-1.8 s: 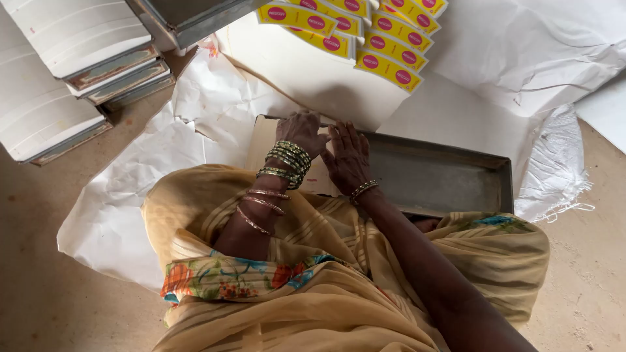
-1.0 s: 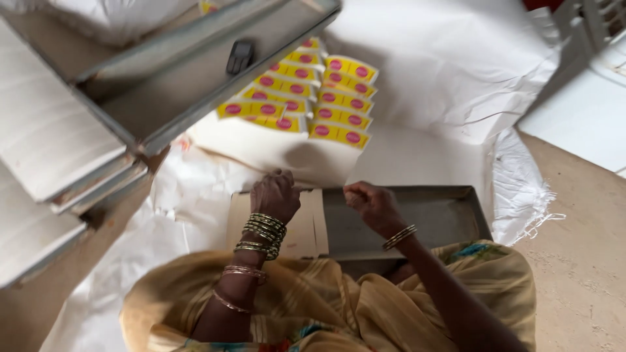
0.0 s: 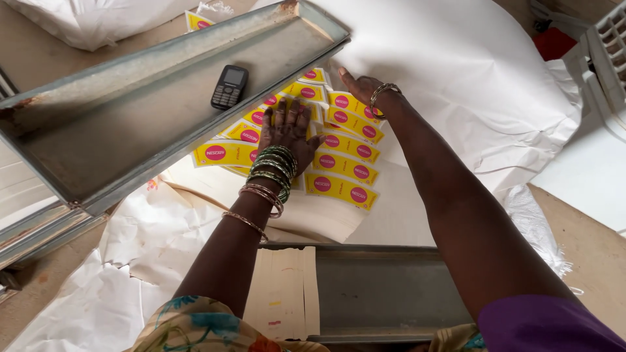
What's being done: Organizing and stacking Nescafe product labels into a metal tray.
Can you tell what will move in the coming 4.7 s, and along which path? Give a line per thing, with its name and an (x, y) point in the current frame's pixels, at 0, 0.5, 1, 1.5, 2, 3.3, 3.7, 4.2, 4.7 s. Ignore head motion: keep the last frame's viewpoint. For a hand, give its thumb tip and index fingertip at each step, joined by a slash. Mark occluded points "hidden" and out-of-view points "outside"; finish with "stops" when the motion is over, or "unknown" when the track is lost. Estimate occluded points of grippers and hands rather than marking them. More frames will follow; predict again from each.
small bundle of yellow Nescafe labels: (353, 105) (347, 103) (359, 82) (353, 92) (353, 96) (353, 103) (411, 84) (490, 244) (344, 301)
left hand: (323, 135)/(305, 104) (324, 136)/(306, 105) (321, 133)/(305, 102) (321, 135)/(306, 103) (321, 132)/(304, 100) (318, 132)/(302, 100) (314, 133)/(297, 101) (326, 126)/(308, 90) (354, 306)/(348, 284)
right hand: (340, 70)/(361, 102) (338, 96)/(328, 82) (336, 80)/(347, 80) (350, 67)/(361, 92) (347, 71)/(360, 95) (325, 68)/(344, 93) (451, 39)/(426, 60) (600, 150)/(533, 180) (376, 228)/(353, 246)

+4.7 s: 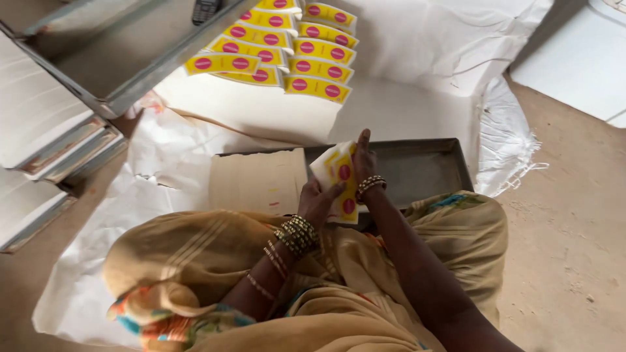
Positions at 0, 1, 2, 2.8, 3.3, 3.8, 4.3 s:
small bundle of yellow Nescafe labels: (338, 182) (339, 180) (394, 162) (332, 171) (350, 173) (362, 172) (362, 173)
left hand: (347, 184)/(343, 174) (330, 165)/(330, 161) (308, 155)/(315, 155) (333, 160)/(328, 154) (349, 188)/(347, 154) (352, 187)/(342, 166) (352, 194)/(350, 149)
right hand: (367, 131)/(349, 154) (346, 171)/(347, 165) (402, 148)/(388, 142) (332, 188)/(330, 164) (348, 191)/(355, 163) (375, 184)/(374, 159) (365, 195)/(371, 144)

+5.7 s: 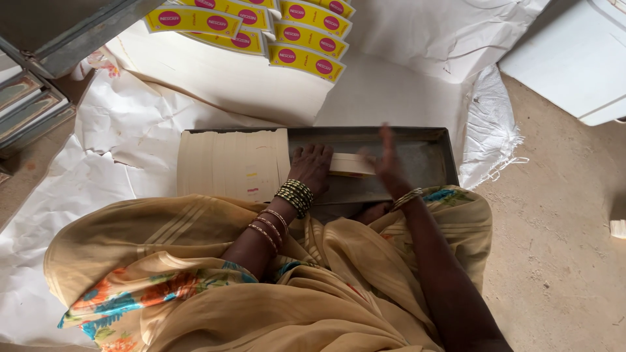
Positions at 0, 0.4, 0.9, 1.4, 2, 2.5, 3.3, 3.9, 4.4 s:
small bundle of yellow Nescafe labels: (347, 164) (344, 162) (341, 164) (341, 143) (337, 155) (345, 164) (349, 161) (349, 154) (345, 153)
left hand: (323, 179)/(328, 152) (322, 177)/(326, 143) (321, 171)/(325, 149) (336, 158)/(307, 84) (325, 167)/(331, 138) (327, 174)/(333, 141) (330, 168)/(328, 147) (345, 167)/(337, 141) (344, 161)/(343, 137)
right hand: (360, 154)/(386, 123) (416, 143)/(395, 144) (348, 176)/(349, 153) (350, 163)/(355, 146) (337, 174)/(348, 156) (355, 184)/(357, 133) (359, 176)/(364, 149) (350, 173)/(359, 153) (346, 173)/(357, 153)

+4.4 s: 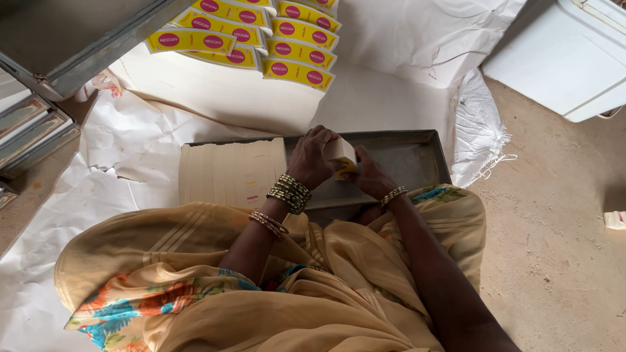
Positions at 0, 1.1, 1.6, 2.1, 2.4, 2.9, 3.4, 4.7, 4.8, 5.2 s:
small bundle of yellow Nescafe labels: (340, 155) (347, 158) (343, 157) (322, 159) (304, 159) (293, 160) hidden hidden hidden hidden
left hand: (339, 164)/(336, 140) (328, 177)/(325, 152) (329, 162)/(327, 146) (266, 123)/(264, 79) (218, 147)/(221, 110) (238, 154)/(242, 133) (273, 149)/(270, 128) (271, 158)/(271, 139) (272, 155)/(271, 137) (258, 146)/(254, 123)
right hand: (343, 176)/(353, 156) (356, 168)/(368, 134) (354, 174)/(357, 139) (319, 167)/(337, 152) (299, 163)/(320, 152) (283, 168)/(306, 152) (303, 157)/(305, 133) (294, 188)/(299, 171) (294, 187)/(295, 173) (291, 176)/(292, 168)

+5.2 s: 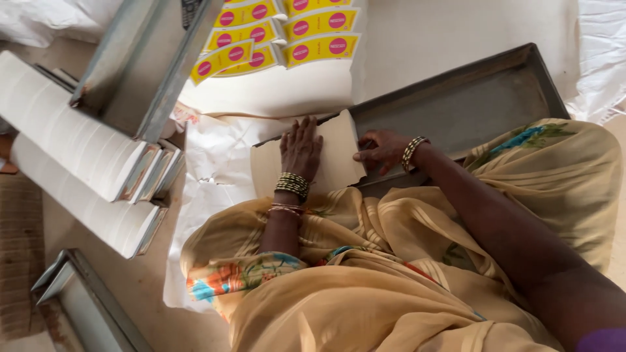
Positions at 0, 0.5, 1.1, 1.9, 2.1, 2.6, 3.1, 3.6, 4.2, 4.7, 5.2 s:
left hand: (320, 137)/(312, 116) (335, 136)/(328, 122) (332, 132)/(328, 127) (266, 153)/(272, 151) (264, 156)/(268, 147) (260, 155)/(261, 158) (255, 155)/(253, 149) (261, 159)/(259, 160) (266, 165)/(268, 162) (280, 156)/(280, 156) (283, 160)/(283, 153)
right hand: (354, 158)/(360, 146) (362, 155)/(370, 143) (359, 161)/(365, 151) (364, 164)/(369, 155) (367, 165)/(370, 156) (369, 166)/(374, 156) (367, 168)/(373, 159) (365, 171)/(371, 162) stops

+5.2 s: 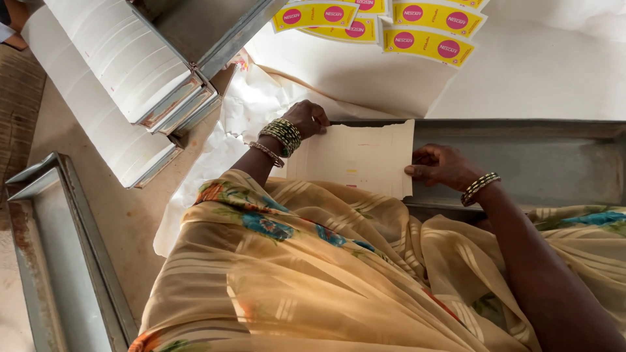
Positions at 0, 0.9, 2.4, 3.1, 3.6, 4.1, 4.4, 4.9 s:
left hand: (326, 131)/(327, 125) (333, 134)/(333, 129) (257, 64)/(255, 68) (247, 303)/(250, 280) (342, 101)/(338, 99) (337, 150)/(335, 128) (364, 132)/(365, 119) (380, 126)/(380, 115)
right hand: (407, 170)/(412, 158) (396, 172)/(401, 159) (392, 167)/(398, 159) (328, 124)/(334, 121) (339, 129)/(341, 130) (354, 126)/(356, 117) (384, 126)/(386, 123) (391, 119)/(389, 102)

